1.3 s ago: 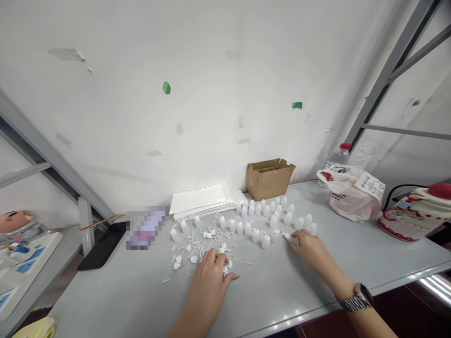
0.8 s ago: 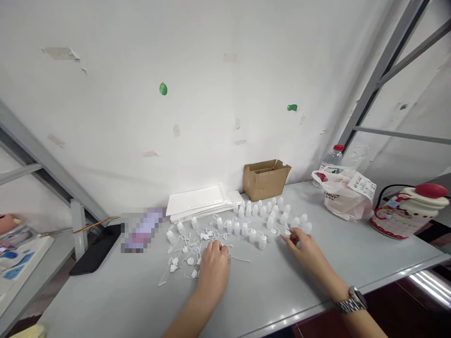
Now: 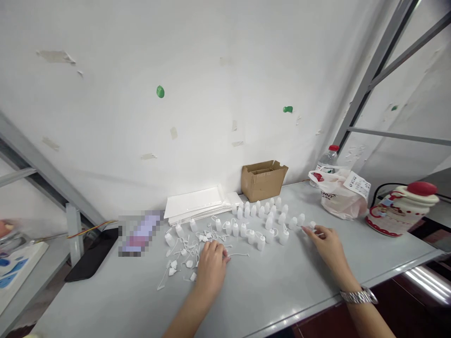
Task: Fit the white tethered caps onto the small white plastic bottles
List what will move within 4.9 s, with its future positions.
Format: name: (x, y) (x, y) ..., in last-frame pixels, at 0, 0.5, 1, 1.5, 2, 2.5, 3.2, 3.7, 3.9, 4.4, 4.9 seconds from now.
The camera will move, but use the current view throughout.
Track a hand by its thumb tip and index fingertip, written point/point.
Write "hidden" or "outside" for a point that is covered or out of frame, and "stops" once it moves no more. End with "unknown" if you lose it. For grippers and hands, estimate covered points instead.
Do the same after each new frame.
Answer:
small white plastic bottle: (311, 227) (222, 267) (214, 265) (214, 268) (212, 271) (209, 274) (212, 269) (209, 268) (209, 270) (205, 274) (219, 248)
white tethered cap: hidden (215, 252) (209, 255) (203, 259) (204, 260) (201, 264) (203, 259) (201, 254) (203, 257) (197, 260) (187, 264)
left hand: (225, 256)/(229, 259) (213, 247)/(214, 245) (205, 253)/(210, 247) (205, 259)/(209, 254) (203, 257)/(215, 250) (199, 258)/(209, 261) (202, 255)/(215, 249) (198, 248)/(213, 241) (202, 251)/(215, 245) (194, 253)/(208, 254) (189, 255)/(191, 254)
right hand: (304, 227)/(310, 231) (222, 274)/(216, 272) (212, 271)/(212, 270) (211, 274)/(207, 265) (211, 272)/(206, 279) (213, 266)/(204, 287) (207, 276)/(203, 275) (212, 263)/(203, 280) (213, 265)/(205, 282) (210, 261)/(202, 284) (222, 255)/(215, 262)

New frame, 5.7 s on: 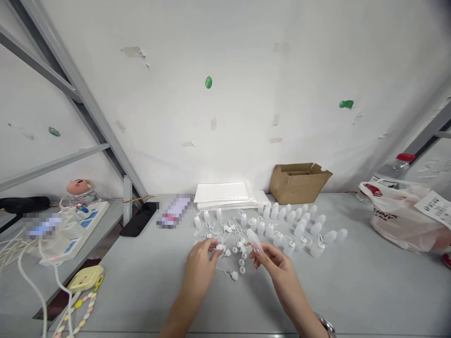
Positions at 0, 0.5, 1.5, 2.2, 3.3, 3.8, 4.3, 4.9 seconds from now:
small white plastic bottle: (254, 240) (237, 258) (233, 251) (233, 250) (235, 247) (250, 244) (239, 252) (237, 251)
white tethered cap: (220, 247) (227, 243) (224, 242) (223, 242) (226, 237) (242, 233) (232, 247) (229, 245)
left hand: (220, 247)/(221, 245) (225, 238)/(231, 236) (221, 238)/(226, 237) (224, 240)/(228, 237) (220, 237)/(226, 232) (217, 229)/(232, 225) (214, 229)/(220, 221) (217, 235)/(219, 229)
right hand: (255, 248)/(249, 248) (236, 263)/(234, 266) (238, 248)/(233, 263) (239, 248)/(235, 265) (241, 246)/(235, 261) (257, 241)/(250, 261) (247, 255)/(245, 270) (244, 255)/(243, 271)

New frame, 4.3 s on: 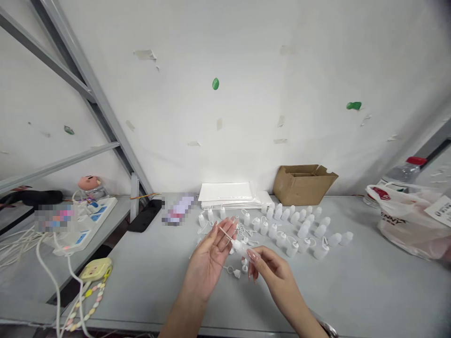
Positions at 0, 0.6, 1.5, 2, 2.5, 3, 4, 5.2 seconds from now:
small white plastic bottle: (242, 250) (241, 249) (245, 252) (246, 252) (242, 246) (241, 247) (353, 272) (337, 257)
white tethered cap: (235, 244) (233, 242) (235, 243) (234, 244) (235, 240) (234, 240) (350, 265) (342, 253)
left hand: (218, 226)/(224, 219) (220, 232)/(223, 227) (224, 231)/(227, 230) (227, 234)/(228, 229) (224, 229)/(234, 230) (227, 231)/(235, 230) (234, 277)/(235, 268) (224, 273)/(230, 262)
right hand: (250, 252)/(248, 268) (247, 253)/(246, 269) (247, 257)/(248, 272) (245, 261)/(244, 268) (249, 249)/(247, 266) (246, 250)/(244, 267) (333, 263)/(347, 279) (341, 241)/(345, 240)

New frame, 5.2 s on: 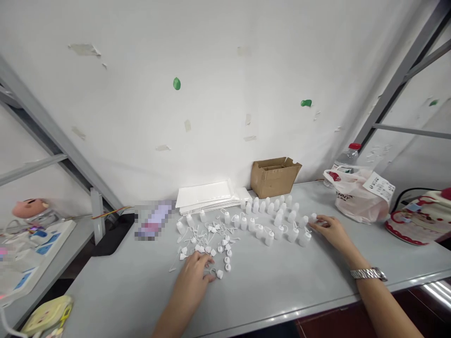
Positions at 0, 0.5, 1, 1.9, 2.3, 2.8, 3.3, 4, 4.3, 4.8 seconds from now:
small white plastic bottle: (312, 220) (331, 217) (227, 265) (220, 256) (220, 257) (216, 254) (219, 258) (219, 259) (217, 256) (216, 251)
white tethered cap: hidden hidden (204, 269) (215, 247) (217, 247) (214, 246) (216, 248) (218, 250) (212, 250) (214, 243)
left hand: (207, 278)/(213, 265) (206, 262)/(208, 262) (207, 271)/(208, 270) (213, 242)/(219, 239) (217, 242)/(225, 240) (212, 241)/(222, 243) (215, 244)/(227, 252) (216, 247)/(228, 244) (209, 244)/(219, 239) (198, 240)/(222, 237)
right hand: (309, 223)/(312, 221) (324, 222)/(330, 218) (232, 273)/(232, 272) (224, 263)/(223, 260) (226, 265)/(220, 257) (220, 252)/(216, 260) (225, 253)/(226, 271) (227, 251)/(226, 272) (220, 261)/(215, 250) (226, 249)/(218, 260)

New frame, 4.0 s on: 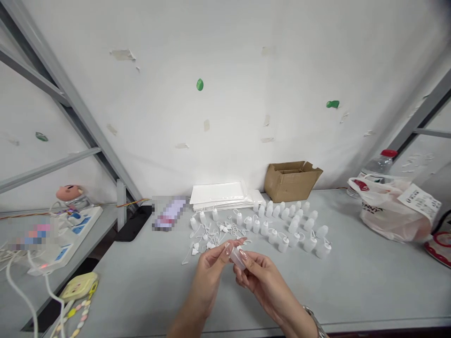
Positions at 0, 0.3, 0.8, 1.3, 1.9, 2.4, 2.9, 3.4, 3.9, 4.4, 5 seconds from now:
small white plastic bottle: (239, 258) (235, 254) (236, 249) (267, 238) (246, 253) (239, 254) (240, 257) (241, 256) (264, 234) (259, 244) (236, 260)
white tethered cap: hidden hidden hidden (237, 264) (238, 241) (231, 244) (230, 246) (231, 245) hidden hidden hidden
left hand: (230, 245)/(242, 245) (224, 242)/(233, 239) (213, 237)/(236, 236) (242, 271)/(242, 263) (237, 234)/(249, 239) (229, 237)/(242, 238) (237, 245)/(243, 245) (234, 241)/(242, 246) (239, 273)/(235, 262) (234, 257)/(232, 258) (222, 247)/(223, 247)
right hand: (242, 251)/(240, 272) (234, 260)/(228, 249) (241, 249)/(232, 259) (271, 237)/(262, 241) (250, 247)/(243, 267) (239, 256)/(233, 267) (239, 257)/(232, 263) (244, 249)/(235, 268) (271, 234)/(265, 254) (264, 242)/(253, 254) (236, 269)/(233, 268)

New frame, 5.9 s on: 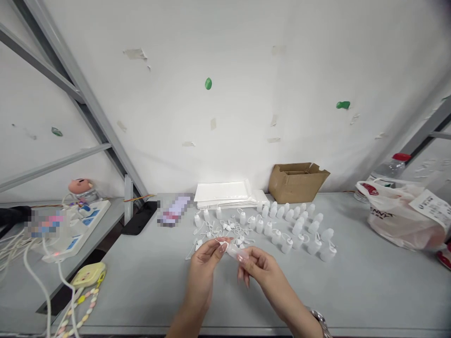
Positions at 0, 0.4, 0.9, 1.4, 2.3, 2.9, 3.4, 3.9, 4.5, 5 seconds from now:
small white plastic bottle: (237, 253) (235, 252) (236, 254) (232, 255) (221, 241) (237, 235) (236, 257) (241, 270) (239, 266) (239, 264)
white tethered cap: (225, 244) (224, 245) (225, 245) (224, 246) (213, 238) (231, 226) (224, 246) (226, 259) (226, 255) (225, 255)
left hand: (225, 243)/(227, 242) (221, 242)/(223, 240) (221, 241)/(223, 241) (222, 244)/(224, 244) (211, 237)/(211, 234) (203, 232)/(218, 225) (205, 233)/(212, 219) (210, 244)/(223, 232) (214, 242)/(222, 234) (210, 235)/(221, 231)
right hand: (240, 251)/(237, 264) (236, 258)/(236, 250) (235, 255)/(234, 261) (232, 265)/(231, 253) (224, 249)/(224, 247) (235, 240)/(232, 242) (237, 264)/(235, 253) (243, 280)/(239, 272) (240, 274)/(238, 266) (240, 272)/(239, 267)

